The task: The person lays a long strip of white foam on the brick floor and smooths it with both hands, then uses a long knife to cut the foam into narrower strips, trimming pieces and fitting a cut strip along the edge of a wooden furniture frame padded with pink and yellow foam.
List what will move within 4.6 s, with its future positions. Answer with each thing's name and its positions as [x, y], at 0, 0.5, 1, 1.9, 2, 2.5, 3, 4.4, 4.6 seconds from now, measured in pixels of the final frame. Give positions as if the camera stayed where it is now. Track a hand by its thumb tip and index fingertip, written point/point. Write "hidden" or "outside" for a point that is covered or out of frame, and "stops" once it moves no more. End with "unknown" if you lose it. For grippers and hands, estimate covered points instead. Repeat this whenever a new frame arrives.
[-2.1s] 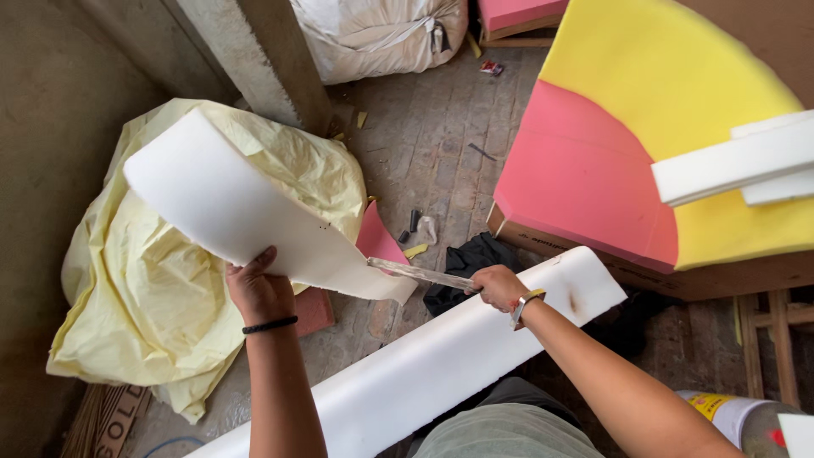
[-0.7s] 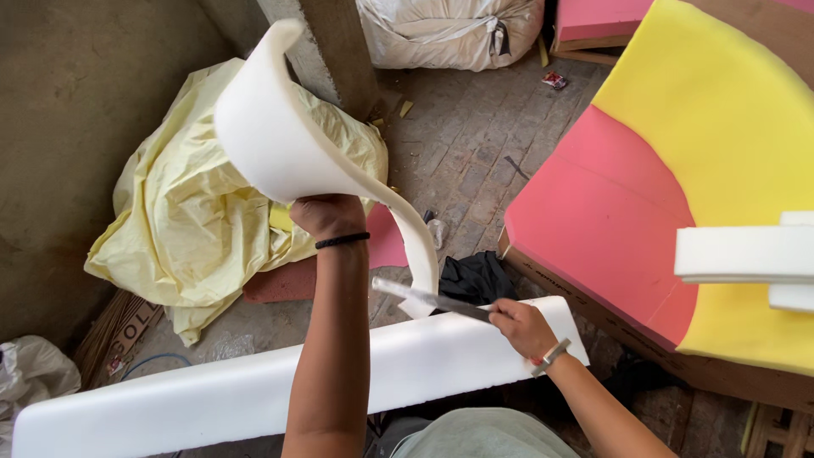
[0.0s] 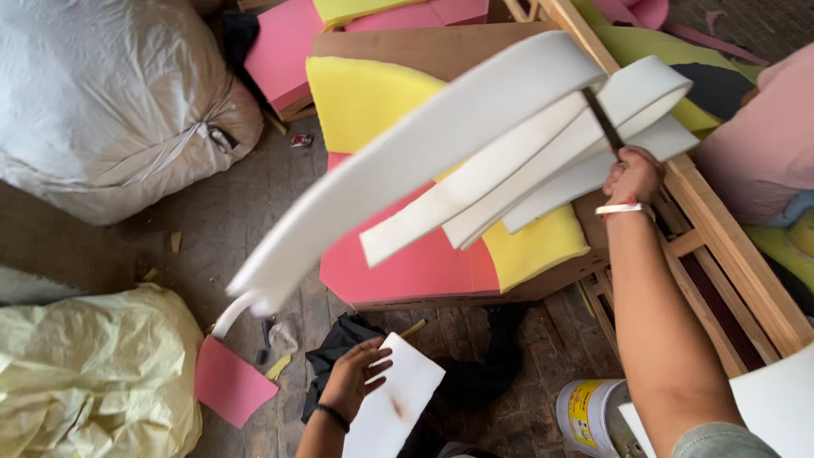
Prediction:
long knife blade: [603, 121] [621, 132] [638, 143] [454, 324] [431, 310] [419, 201] [451, 138] [422, 336] [434, 341]
long white foam strip: [547, 70] [692, 143] [541, 245] [420, 329] [397, 314] [415, 259] [403, 301] [395, 312] [397, 310]
left hand: [368, 348]/[375, 338] [345, 363]/[350, 353] [349, 359]/[356, 351] [347, 415]/[351, 408] [342, 416]/[346, 410] [346, 365]/[351, 358] [339, 364]/[345, 356] [355, 422]/[358, 420] [358, 409]/[363, 406]
right hand: [612, 159]/[607, 156] [640, 195]/[623, 205] [587, 222]/[582, 221] [465, 334]/[463, 336] [454, 320]/[451, 321] [462, 206]/[458, 209] [485, 200]/[479, 201] [437, 343]/[433, 341] [448, 347]/[443, 344]

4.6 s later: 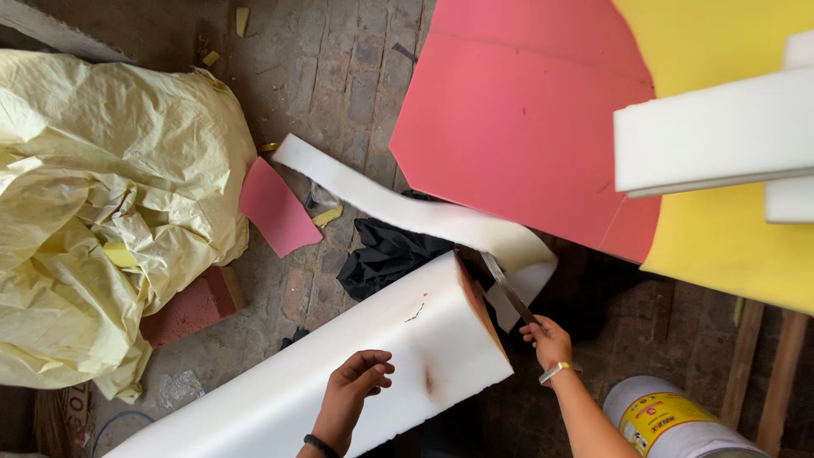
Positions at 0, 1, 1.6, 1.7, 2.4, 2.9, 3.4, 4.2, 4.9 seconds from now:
long knife blade: [509, 290] outside outside outside outside outside outside outside outside
long white foam strip: [477, 232] hidden outside outside outside outside outside hidden hidden
left hand: [381, 367]/[389, 361] [371, 273]/[377, 260] [383, 283]/[389, 273] [372, 290]/[380, 281] [286, 417]/[307, 401] outside outside outside outside
right hand: [523, 306]/[519, 297] outside outside outside outside outside outside outside outside

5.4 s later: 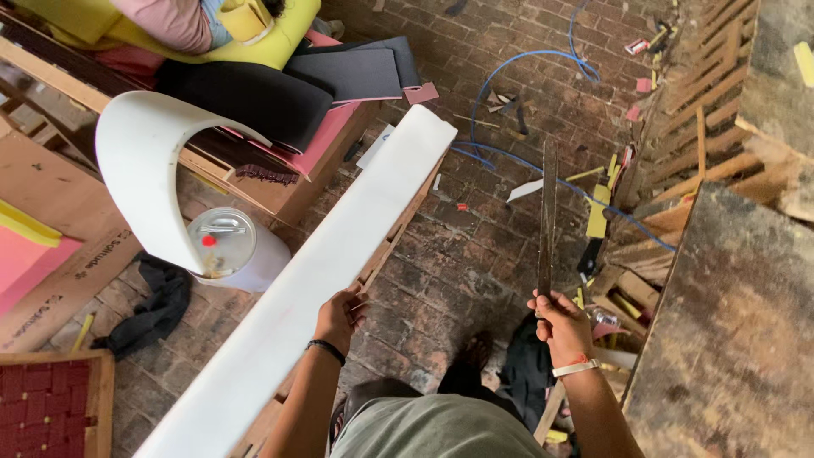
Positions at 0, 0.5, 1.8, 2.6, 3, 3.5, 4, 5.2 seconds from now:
long knife blade: [548, 219] [506, 127] [399, 132] [374, 123] [369, 118] [374, 121] [402, 125] [399, 150]
wooden frame with white foam edge: [286, 312] [286, 312] [286, 312] [286, 312] [286, 312] [278, 269] [297, 281] [318, 289]
left hand: [353, 290]/[363, 288] [373, 208]/[384, 209] [385, 130]/[360, 130] [374, 122]/[350, 123] [373, 120]/[350, 121] [375, 119]/[353, 120] [391, 128]/[367, 128] [395, 121]/[380, 125]
right hand: [533, 299]/[528, 294] [540, 188]/[534, 190] [432, 144]/[437, 149] [416, 146]/[421, 152] [414, 142]/[420, 149] [424, 145]/[430, 152] [439, 150]/[441, 152] [446, 168]/[450, 170]

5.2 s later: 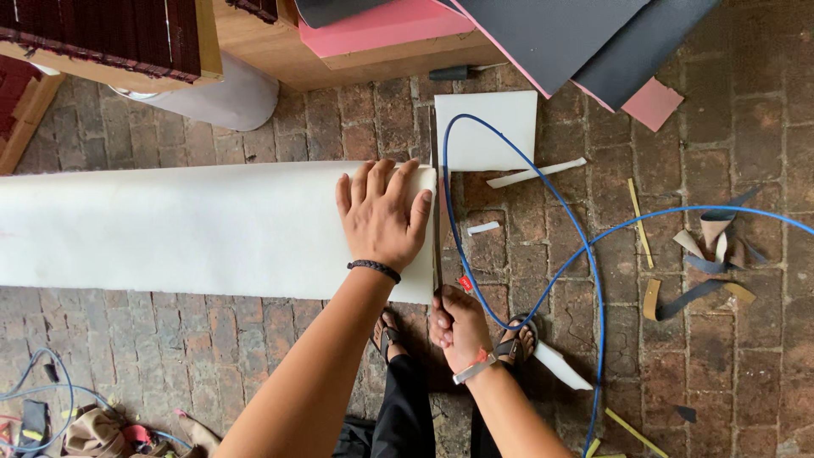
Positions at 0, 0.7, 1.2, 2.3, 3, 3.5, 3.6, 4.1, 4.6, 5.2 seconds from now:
long knife blade: [435, 204] [437, 193] [473, 171] [441, 171] [436, 179] [432, 161] [435, 166] [435, 215] [436, 201] [432, 190]
wooden frame with white foam edge: [184, 232] [170, 233] [153, 238] [154, 234] [157, 228] [133, 231] [131, 232] [110, 237] [122, 242] [129, 239]
left hand: [425, 191]/[410, 161] [428, 186]/[411, 157] [424, 187]/[412, 154] [426, 218]/[428, 182] [425, 215]/[426, 180] [424, 213]/[424, 178] stops
right hand: [442, 310]/[439, 323] [446, 299]/[443, 317] [450, 279]/[443, 284] [439, 287]/[447, 255] [436, 283]/[442, 253] [436, 291]/[441, 262] [436, 293]/[441, 264] [433, 302]/[439, 274] [435, 299]/[439, 272] [440, 297]/[444, 267]

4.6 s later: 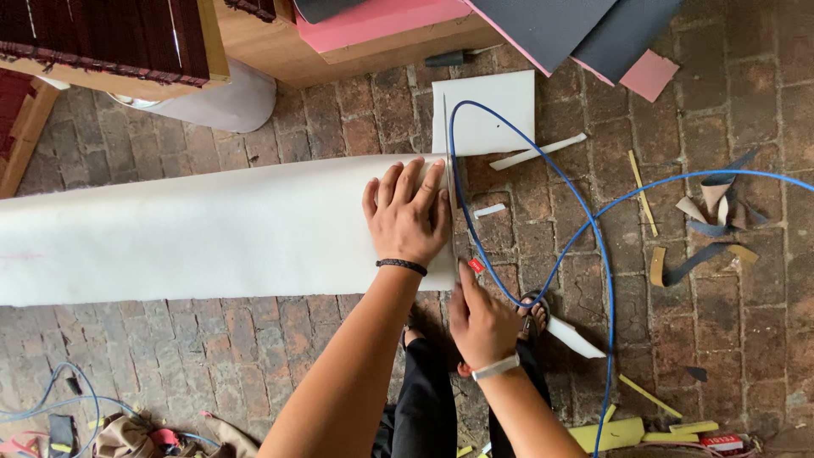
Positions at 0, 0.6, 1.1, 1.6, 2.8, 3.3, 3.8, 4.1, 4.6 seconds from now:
long knife blade: [452, 184] [446, 174] [451, 211] [474, 233] [397, 94] [59, 226] outside outside outside
wooden frame with white foam edge: [191, 237] [193, 234] [198, 232] [194, 223] [101, 244] [224, 153] stops
left hand: [440, 195]/[439, 162] [439, 193]/[438, 160] [438, 191]/[437, 158] [437, 185]/[436, 153] [434, 209]/[413, 167] outside outside outside outside
right hand: [457, 279]/[460, 252] [461, 277]/[463, 248] [462, 284]/[465, 257] [479, 295]/[484, 276] [408, 225]/[416, 241] [193, 334]/[213, 347] outside outside outside

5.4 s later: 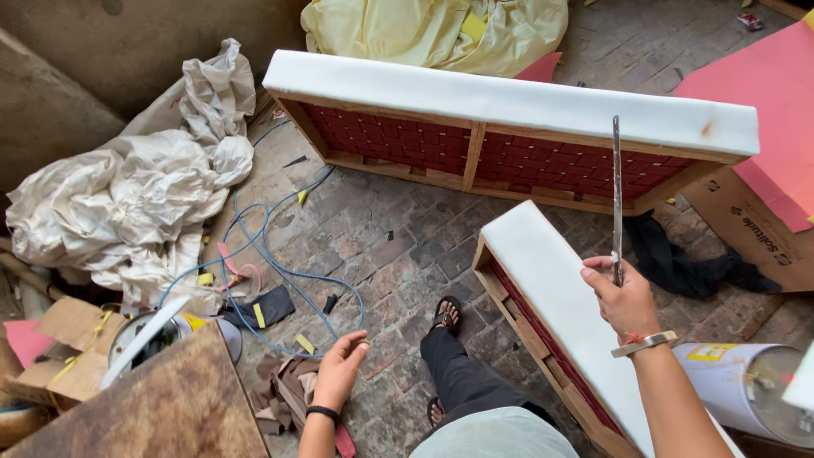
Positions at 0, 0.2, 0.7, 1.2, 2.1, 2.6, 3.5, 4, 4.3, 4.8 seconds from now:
long knife blade: [617, 197] [597, 156] [544, 142] [557, 235] [561, 256] [572, 251] [577, 284] [527, 351] [528, 346] [530, 343]
wooden frame with white foam edge: [591, 343] [591, 343] [591, 343] [591, 343] [591, 343] [591, 343] [591, 343] [526, 307] [524, 314] [528, 307]
left hand: [363, 347]/[363, 335] [337, 343]/[339, 332] [326, 232]/[330, 231] [435, 131]/[434, 136] [486, 172]/[508, 144] [484, 157]/[505, 133] [497, 245]/[521, 243] [502, 262]/[517, 271] stops
right hand: [580, 259]/[582, 255] [559, 220]/[566, 213] [517, 190]/[509, 190] [498, 253]/[494, 253] [510, 261]/[505, 266] [506, 260]/[502, 263] [549, 278]/[547, 276] [499, 312]/[498, 306] [483, 311]/[481, 303] [483, 304]/[480, 298]

